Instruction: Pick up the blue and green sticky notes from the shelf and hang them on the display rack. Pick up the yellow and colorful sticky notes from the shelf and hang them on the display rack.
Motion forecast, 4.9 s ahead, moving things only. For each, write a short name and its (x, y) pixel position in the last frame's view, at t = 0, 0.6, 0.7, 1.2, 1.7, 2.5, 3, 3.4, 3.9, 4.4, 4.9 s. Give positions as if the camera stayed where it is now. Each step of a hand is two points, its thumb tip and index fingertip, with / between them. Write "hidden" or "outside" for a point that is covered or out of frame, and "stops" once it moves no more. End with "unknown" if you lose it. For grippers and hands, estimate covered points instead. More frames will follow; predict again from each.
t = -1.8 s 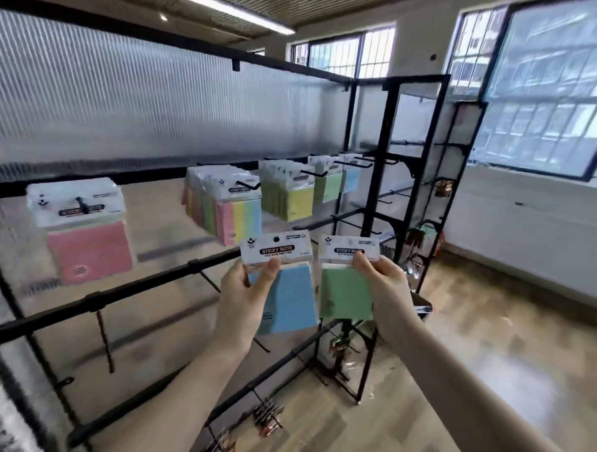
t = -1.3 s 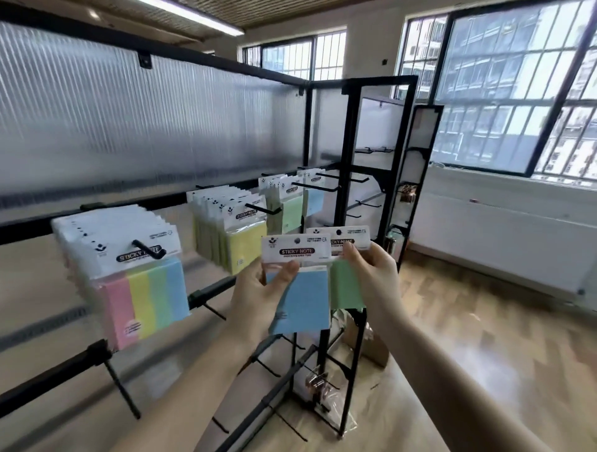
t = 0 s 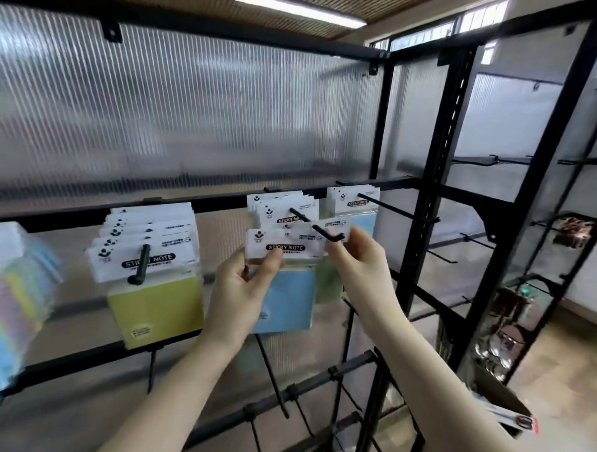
green sticky note pack: (329, 266) (299, 242) (302, 242) (291, 245) stops
blue sticky note pack: (284, 281) (274, 272) (277, 276) (402, 290) (438, 259) (358, 223) (359, 228) stops
left hand: (278, 244)/(284, 255) (259, 241)/(262, 256) (262, 247)/(267, 260) (395, 265)/(392, 262) (428, 211)/(415, 238) (337, 214)/(331, 228) (337, 265)/(331, 270) (291, 344)/(293, 334) outside unknown
right hand: (326, 236)/(331, 254) (302, 226)/(314, 225) (312, 229)/(320, 228) (405, 252)/(404, 267) (438, 214)/(446, 235) (367, 214)/(373, 216) (370, 260)/(369, 263) (313, 316)/(310, 317) outside unknown

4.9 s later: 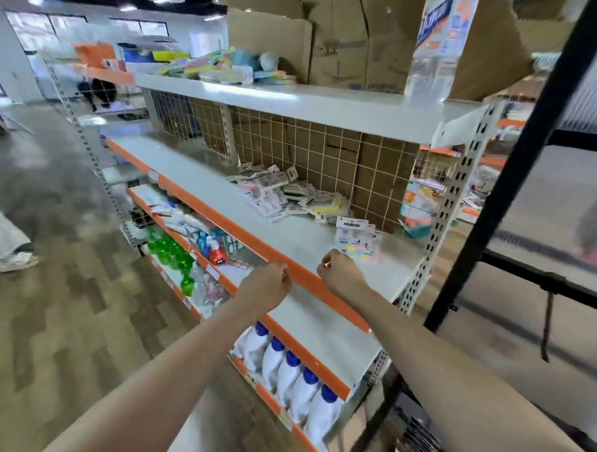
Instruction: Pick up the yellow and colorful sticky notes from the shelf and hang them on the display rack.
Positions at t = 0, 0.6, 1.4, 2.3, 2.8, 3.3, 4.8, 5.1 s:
yellow sticky note pack: hidden hidden hidden (303, 215) (337, 241) (361, 345) hidden hidden
multicolor striped sticky note pack: (354, 237) (354, 237) (359, 239) (353, 250) (337, 284) (367, 414) hidden hidden
left hand: (283, 274)/(286, 278) (303, 233)/(309, 225) (317, 213)/(318, 201) (298, 212)/(299, 208) (324, 238)/(330, 231) (356, 311)/(366, 313) unknown
right hand: (321, 265)/(324, 263) (330, 244)/(345, 233) (337, 245)/(344, 239) (355, 238)/(348, 236) (351, 260)/(352, 261) (389, 369)/(388, 371) unknown

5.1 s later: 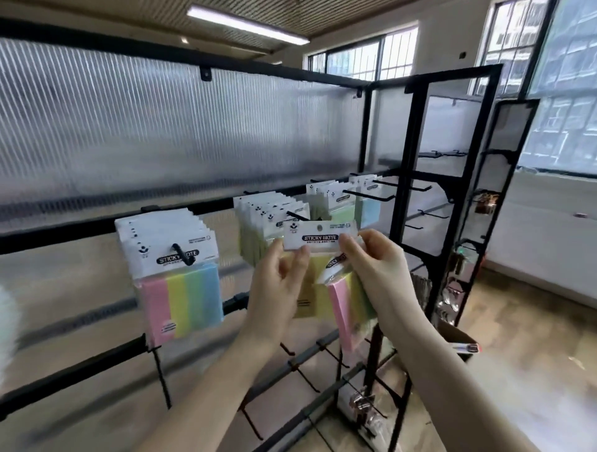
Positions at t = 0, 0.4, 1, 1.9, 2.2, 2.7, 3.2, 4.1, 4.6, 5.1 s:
yellow sticky note pack: (312, 270) (315, 260) (317, 259) (290, 252) (275, 247) (286, 239) stops
multicolor striped sticky note pack: (349, 303) (347, 278) (345, 269) (318, 261) (303, 264) (308, 290) (6, 448) (27, 386) (199, 307) (191, 291)
left hand: (311, 250)/(308, 246) (316, 232)/(319, 242) (312, 225)/(313, 243) (279, 231)/(262, 238) (271, 228)/(254, 240) (279, 274)/(306, 272) outside outside (179, 247)/(189, 259) (166, 268)/(130, 261)
right hand: (338, 234)/(346, 259) (330, 219)/(337, 242) (323, 215)/(342, 235) (303, 212)/(313, 218) (292, 219)/(299, 226) (311, 244)/(314, 256) outside/(16, 374) (29, 306)/(48, 331) (208, 245)/(220, 269) (198, 255)/(215, 247)

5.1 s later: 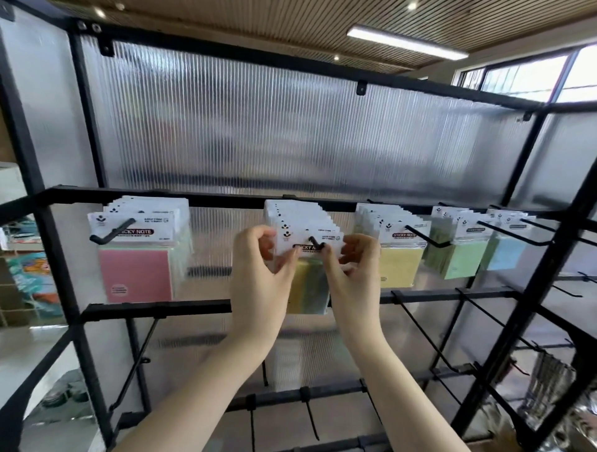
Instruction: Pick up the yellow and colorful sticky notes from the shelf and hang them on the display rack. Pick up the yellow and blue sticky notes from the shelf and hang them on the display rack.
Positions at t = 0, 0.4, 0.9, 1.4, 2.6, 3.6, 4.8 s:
left hand: (298, 246)/(275, 233) (294, 244)/(269, 237) (267, 296)/(264, 305) (218, 360)/(225, 366) outside outside outside
right hand: (323, 244)/(340, 241) (323, 243)/(337, 246) (345, 308)/(337, 323) (283, 358)/(279, 375) outside outside outside

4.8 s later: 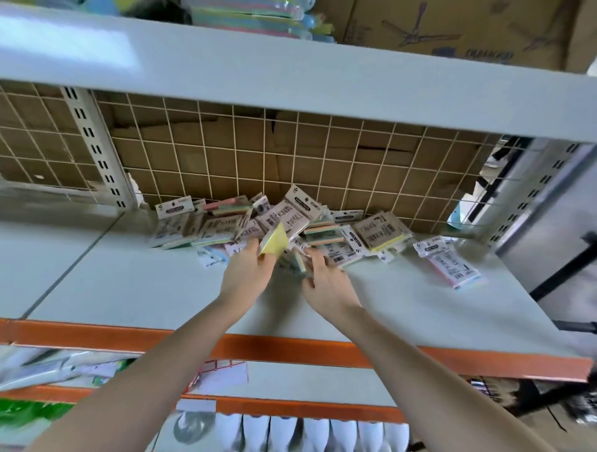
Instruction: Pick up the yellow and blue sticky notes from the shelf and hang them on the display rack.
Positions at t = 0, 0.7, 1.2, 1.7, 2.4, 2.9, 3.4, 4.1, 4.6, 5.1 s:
yellow sticky note pack: (274, 242) (322, 267) (528, 343) outside outside outside outside outside outside outside
blue sticky note pack: (300, 261) (387, 282) outside outside outside outside outside outside outside outside
left hand: (264, 254)/(261, 257) (327, 264)/(330, 266) (553, 347)/(537, 328) outside outside outside outside outside outside outside
right hand: (310, 277)/(307, 250) (404, 274)/(401, 273) (596, 368)/outside outside outside outside outside outside outside outside

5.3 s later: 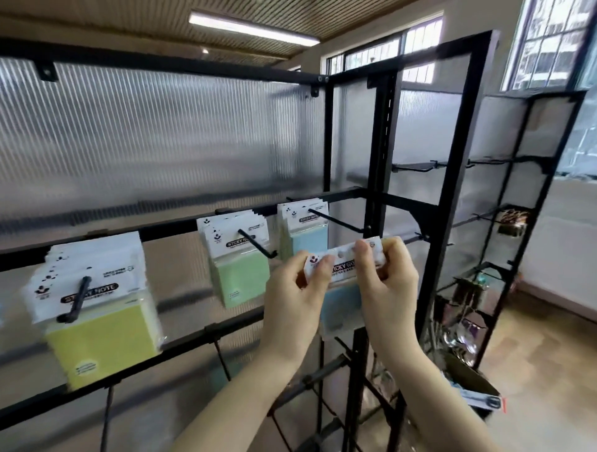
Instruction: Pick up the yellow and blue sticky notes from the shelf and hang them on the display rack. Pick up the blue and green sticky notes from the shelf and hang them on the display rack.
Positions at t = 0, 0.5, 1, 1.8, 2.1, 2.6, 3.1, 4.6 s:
blue sticky note pack: (342, 289) (371, 259) (322, 237) (315, 239) (315, 239) hidden hidden hidden
left hand: (335, 254)/(328, 279) (359, 226)/(348, 241) (303, 236)/(286, 238) (267, 337)/(264, 330) outside unknown
right hand: (361, 241)/(362, 261) (370, 218)/(379, 236) (324, 228)/(334, 222) (285, 311)/(284, 317) (120, 439)/(131, 429) unknown

